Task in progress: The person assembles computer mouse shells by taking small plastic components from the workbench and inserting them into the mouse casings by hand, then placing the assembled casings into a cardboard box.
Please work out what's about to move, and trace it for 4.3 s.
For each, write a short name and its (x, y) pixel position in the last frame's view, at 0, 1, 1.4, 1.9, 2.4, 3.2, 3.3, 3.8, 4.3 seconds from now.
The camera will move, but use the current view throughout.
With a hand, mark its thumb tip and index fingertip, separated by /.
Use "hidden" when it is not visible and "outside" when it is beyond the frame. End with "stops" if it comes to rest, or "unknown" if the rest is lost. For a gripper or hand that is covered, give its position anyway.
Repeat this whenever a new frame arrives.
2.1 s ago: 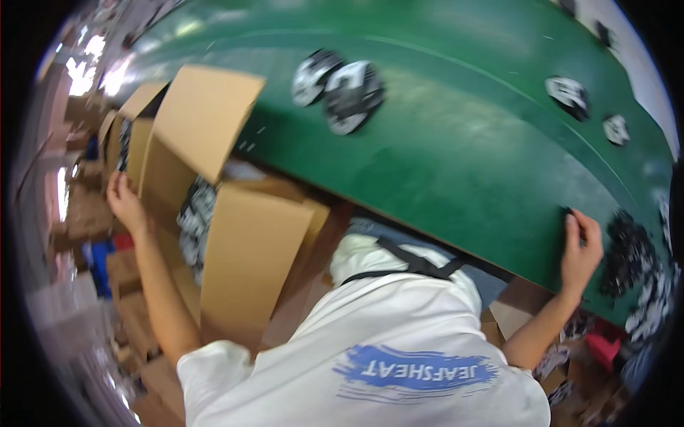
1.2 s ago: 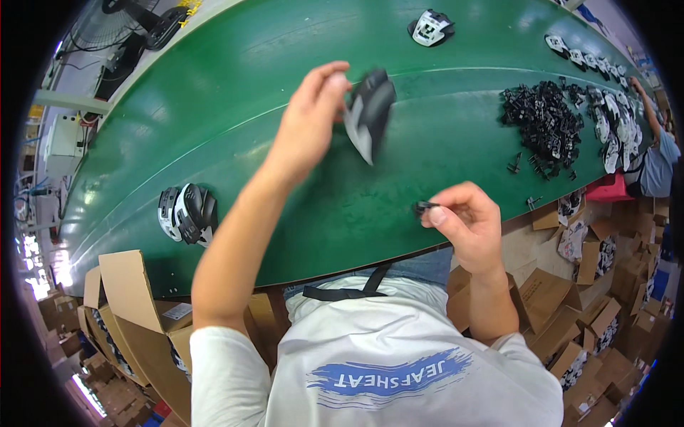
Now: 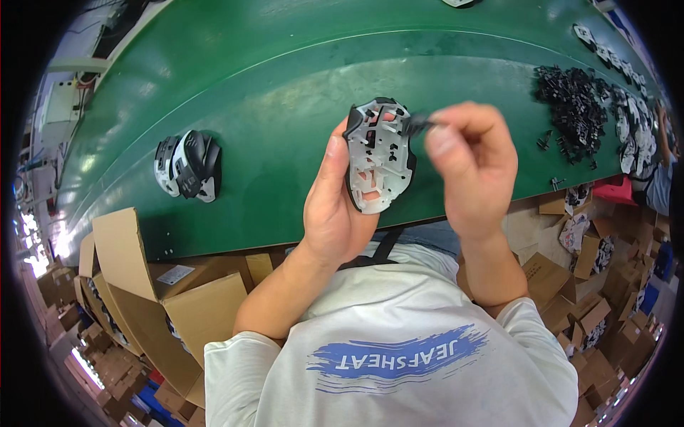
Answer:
black and silver mouse shell: (379, 155) (392, 174) (382, 180) (380, 183) (378, 189) (384, 170) (380, 172) (373, 165) (384, 163)
small black plastic insert: (418, 124) (388, 167) (377, 175) (374, 175) (374, 178) (389, 164) (384, 166) (373, 163) (382, 159)
left hand: (330, 136)/(372, 108) (339, 148)/(395, 130) (351, 155)/(382, 135) (348, 161)/(375, 136) (327, 184)/(368, 140) (378, 186)/(375, 148) (373, 182)/(371, 148) (363, 181)/(357, 146) (370, 175)/(360, 142)
right hand: (428, 134)/(435, 122) (395, 171)/(404, 169) (392, 178)/(397, 175) (384, 185)/(391, 181) (390, 193)/(383, 179) (407, 175)/(410, 122) (402, 179)/(406, 127) (386, 182)/(394, 128) (400, 175)/(399, 121)

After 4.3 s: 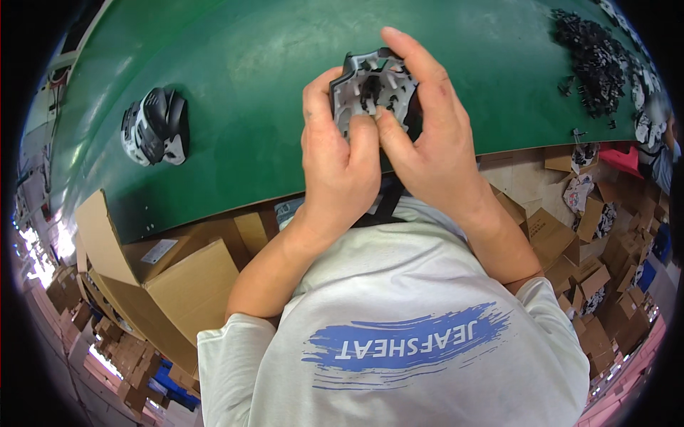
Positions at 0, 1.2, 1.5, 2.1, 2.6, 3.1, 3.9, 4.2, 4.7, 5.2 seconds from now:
black and silver mouse shell: (373, 96) (194, 351) hidden hidden hidden hidden hidden hidden hidden hidden
black and silver mouse shell: (165, 126) (165, 126) (165, 126) (158, 134) (224, 116) (333, 113) (372, 135) (341, 105) (356, 115) (358, 114)
small black plastic insert: hidden hidden (486, 30) (458, 23) (478, 15) (415, 131) (340, 62) (372, 110) (357, 104) (359, 107)
left hand: (357, 113)/(342, 74) (176, 345)/(182, 343) (152, 364)/(154, 357) (154, 131)/(134, 118) (198, 129)/(202, 79) (279, 119)/(331, 56) (288, 125)/(369, 82) (248, 123)/(327, 55) (291, 125)/(346, 71) (312, 134)/(344, 69)
right hand: (395, 111)/(390, 40) (501, 27)/(496, 10) (494, 40)/(484, 17) (486, 67)/(485, 57) (466, 29)/(471, 16) (420, 140)/(419, 122) (375, 57)/(379, 36) (406, 113)/(415, 98) (382, 113)/(392, 104) (394, 107)/(402, 106)

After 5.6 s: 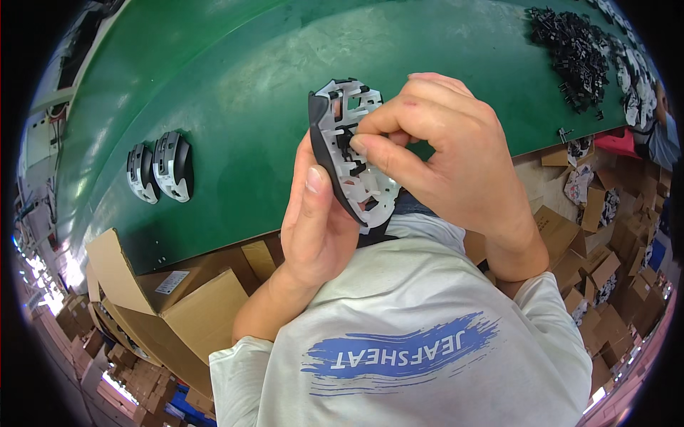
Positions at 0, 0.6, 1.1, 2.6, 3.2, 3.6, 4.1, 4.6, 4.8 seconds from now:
black and silver mouse shell: (354, 155) (357, 161) (358, 148) (261, 207) (141, 375) hidden hidden hidden hidden
small black plastic insert: (348, 146) (354, 156) (362, 142) hidden hidden hidden hidden hidden hidden
black and silver mouse shell: hidden hidden hidden hidden outside outside outside outside (299, 8)
small black plastic insert: (563, 133) (563, 133) (563, 133) (563, 133) (563, 133) (563, 133) (440, 41) (447, 56) (436, 57)
left hand: (311, 168)/(341, 111) (311, 174)/(339, 116) (356, 180)/(335, 113) (265, 224)/(245, 169) (135, 388)/(129, 376) (157, 321)/(166, 312) (83, 117)/(91, 96) outside outside
right hand: (375, 143)/(381, 136) (397, 171)/(370, 133) (386, 145)/(375, 78) (484, 165)/(482, 109) (528, 87)/(527, 75) (464, 58)/(457, 48) (455, 59)/(447, 44) (459, 61)/(459, 54) (446, 61)/(457, 45)

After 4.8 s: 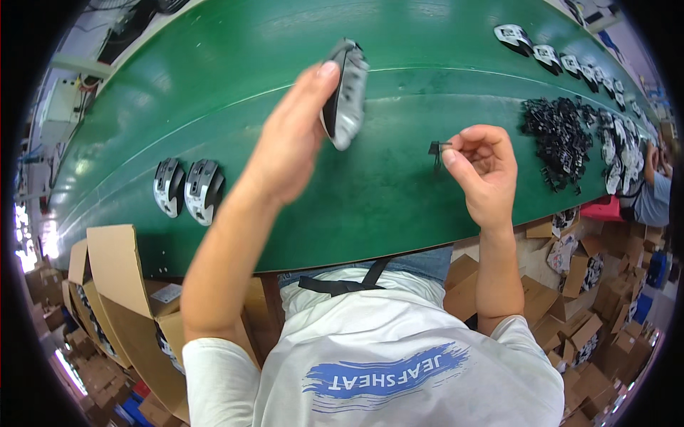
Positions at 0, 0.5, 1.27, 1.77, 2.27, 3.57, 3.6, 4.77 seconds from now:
black and silver mouse shell: (345, 94) (369, 197) (374, 209) (382, 210) (382, 215) (372, 196) (372, 197) hidden
small black plastic insert: (438, 151) (366, 193) (370, 209) (379, 212) (376, 213) (363, 202) (363, 202) hidden
left hand: (325, 68)/(352, 66) (327, 185)/(370, 156) (340, 200)/(376, 170) (354, 192)/(383, 173) (339, 197)/(387, 178) (358, 214)/(357, 186) (358, 214)/(357, 186) (107, 348)/(101, 345)
right hand: (446, 153)/(455, 141) (385, 190)/(393, 192) (391, 210)/(395, 214) (397, 208)/(403, 211) (399, 218)/(396, 201) (380, 210)/(388, 156) (379, 209)/(388, 156) (570, 188)/(584, 184)

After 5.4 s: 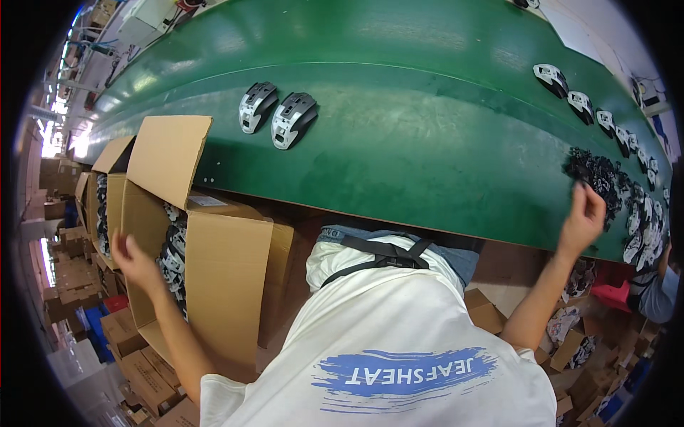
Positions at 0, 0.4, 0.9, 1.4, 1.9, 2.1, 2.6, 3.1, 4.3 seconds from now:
black and silver mouse shell: (294, 120) (293, 119) (301, 126) (408, 189) (448, 160) (429, 151) (438, 149) (456, 168) (450, 188)
small black plastic insert: (580, 184) (508, 134) (505, 141) (491, 137) (468, 131) (473, 168) (443, 171) (452, 152) (450, 188)
left hand: (130, 243)/(121, 237) (303, 138)/(281, 109) (309, 149)/(289, 117) (405, 173)/(407, 153) (430, 190)/(427, 121) (366, 137)/(432, 129) (404, 139)/(434, 123) (381, 142)/(432, 122) (428, 186)/(441, 146)
right hand: (576, 186)/(580, 183) (503, 138)/(506, 130) (503, 151)/(506, 137) (451, 159)/(454, 147) (479, 139)/(484, 123) (477, 176)/(491, 157) (461, 177)/(472, 168) (459, 155)/(470, 138) (461, 191)/(471, 188)

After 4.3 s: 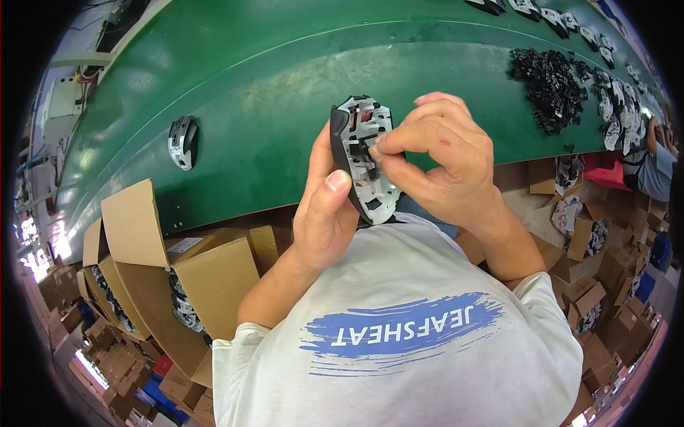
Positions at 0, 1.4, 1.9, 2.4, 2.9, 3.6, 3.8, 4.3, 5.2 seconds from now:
black and silver mouse shell: (364, 159) (384, 171) (369, 152) (366, 146) (371, 143) (127, 284) (142, 333) hidden hidden
small black plastic insert: (367, 157) (378, 168) (368, 150) (363, 146) (367, 146) hidden hidden hidden hidden
small black plastic insert: hidden hidden hidden hidden hidden hidden hidden (503, 88) (472, 87)
left hand: (336, 170)/(350, 112) (368, 207)/(371, 131) (355, 167)/(352, 124) (353, 161)/(345, 121) (356, 158)/(351, 121) (135, 291)/(124, 268) (140, 344)/(136, 338) (170, 342)/(165, 346) (222, 131)/(202, 114)
right hand: (382, 153)/(386, 151) (391, 169)/(385, 118) (377, 149)/(371, 107) (375, 162)/(382, 97) (378, 156)/(384, 98) (534, 120)/(542, 107) (534, 121)/(540, 109) (505, 93)/(502, 77) (481, 97)/(480, 85)

